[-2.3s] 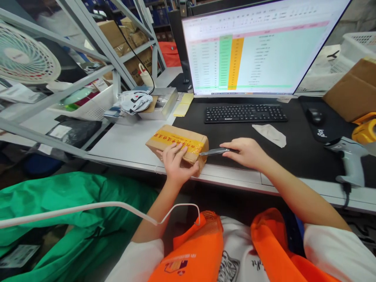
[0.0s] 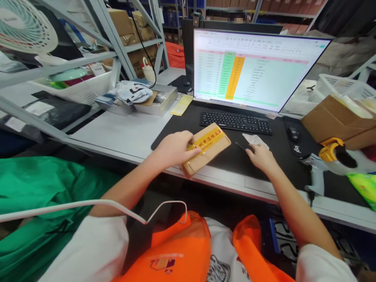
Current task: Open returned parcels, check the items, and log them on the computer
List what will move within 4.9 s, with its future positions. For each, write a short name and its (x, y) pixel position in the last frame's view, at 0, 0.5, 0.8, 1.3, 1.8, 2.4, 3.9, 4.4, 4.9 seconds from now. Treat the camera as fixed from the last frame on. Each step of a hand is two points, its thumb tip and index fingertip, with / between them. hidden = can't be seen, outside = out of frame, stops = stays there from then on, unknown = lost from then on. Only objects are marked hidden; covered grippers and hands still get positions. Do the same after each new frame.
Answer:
small cardboard box with yellow tape: (205, 149) (195, 152) (196, 153) (198, 150) (197, 151) (192, 145) (203, 154) (200, 152) (189, 152)
left hand: (199, 149)/(192, 145) (203, 141)/(203, 130) (204, 140)/(204, 130) (203, 145)/(208, 134) (203, 139)/(212, 122) (190, 120)/(198, 114) (185, 162)/(179, 153) (184, 151)/(188, 127) (180, 152)/(195, 128)
right hand: (246, 149)/(247, 146) (212, 136)/(211, 137) (210, 134)/(210, 137) (219, 127)/(214, 125) (214, 126)/(213, 118) (214, 132)/(208, 126) (236, 145)/(227, 141) (236, 145)/(231, 144) (218, 141)/(214, 141)

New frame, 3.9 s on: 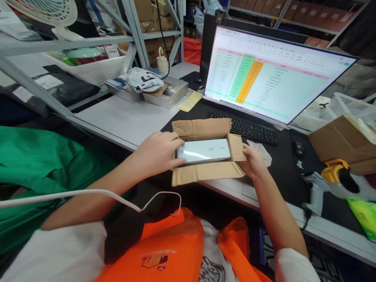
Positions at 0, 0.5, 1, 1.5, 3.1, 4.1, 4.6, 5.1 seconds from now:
small cardboard box with yellow tape: (207, 155) (201, 152) (190, 149) (190, 140) (178, 132) stops
light blue product box: (203, 150) (207, 144) (205, 143) (208, 139) (145, 152) (232, 137) (229, 146) (239, 165)
grey barcode scanner: (316, 190) (316, 190) (316, 190) (316, 190) (316, 190) (340, 212) (294, 206) (319, 188)
left hand: (188, 161)/(183, 150) (189, 149)/(196, 125) (185, 150)/(203, 128) (203, 146)/(213, 128) (101, 132)/(125, 125) (239, 126)/(249, 130) (240, 133)/(249, 136) (243, 134)/(254, 144)
right hand: (242, 151)/(233, 145) (242, 151)/(236, 149) (225, 145)/(221, 143) (225, 139)/(223, 140) (207, 143)/(206, 138) (325, 210)/(320, 204) (280, 217)/(272, 209) (315, 184)/(321, 186)

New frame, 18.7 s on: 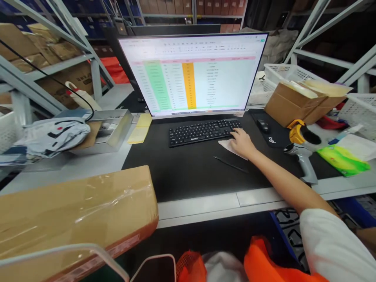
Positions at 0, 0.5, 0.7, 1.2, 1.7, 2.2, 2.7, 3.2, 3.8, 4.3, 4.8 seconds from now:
dark utility knife: (231, 164) (231, 164) (231, 164) (231, 164) (223, 160) (231, 159) (209, 179) (241, 134) (164, 146) (199, 207) (201, 179)
brown Beauty carton with clear tape: hidden hidden hidden (125, 179) (171, 174) (166, 174) (167, 176) (167, 181) (115, 209) (160, 173) (155, 181)
right hand: (232, 140)/(230, 134) (220, 138)/(220, 134) (197, 183)/(190, 170) (198, 160)/(177, 165) (225, 163)/(223, 161) (238, 170)/(236, 164) (224, 189)/(213, 177) (242, 144)/(238, 136) (164, 157)/(165, 160) (206, 224)/(197, 215) (211, 188)/(203, 178)

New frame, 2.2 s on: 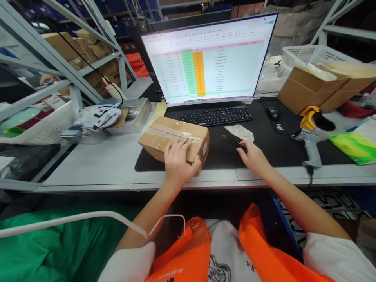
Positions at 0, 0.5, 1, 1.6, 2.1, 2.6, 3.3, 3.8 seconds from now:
dark utility knife: (234, 142) (211, 154) (245, 118) (175, 124) (201, 173) (204, 153) (209, 141) (227, 113)
brown Beauty carton with clear tape: (175, 142) (175, 143) (175, 146) (140, 163) (171, 146) stops
left hand: (195, 156)/(191, 143) (193, 156)/(190, 146) (186, 162)/(184, 156) (116, 195)/(101, 182) (117, 136)/(137, 133) (187, 156)/(182, 148) (185, 157)/(183, 149) (185, 158)/(184, 152)
right hand: (238, 148)/(237, 144) (220, 158)/(213, 150) (243, 126)/(241, 119) (173, 131)/(175, 134) (202, 179)/(197, 174) (209, 156)/(204, 150) (217, 142)/(213, 138) (225, 120)/(224, 119)

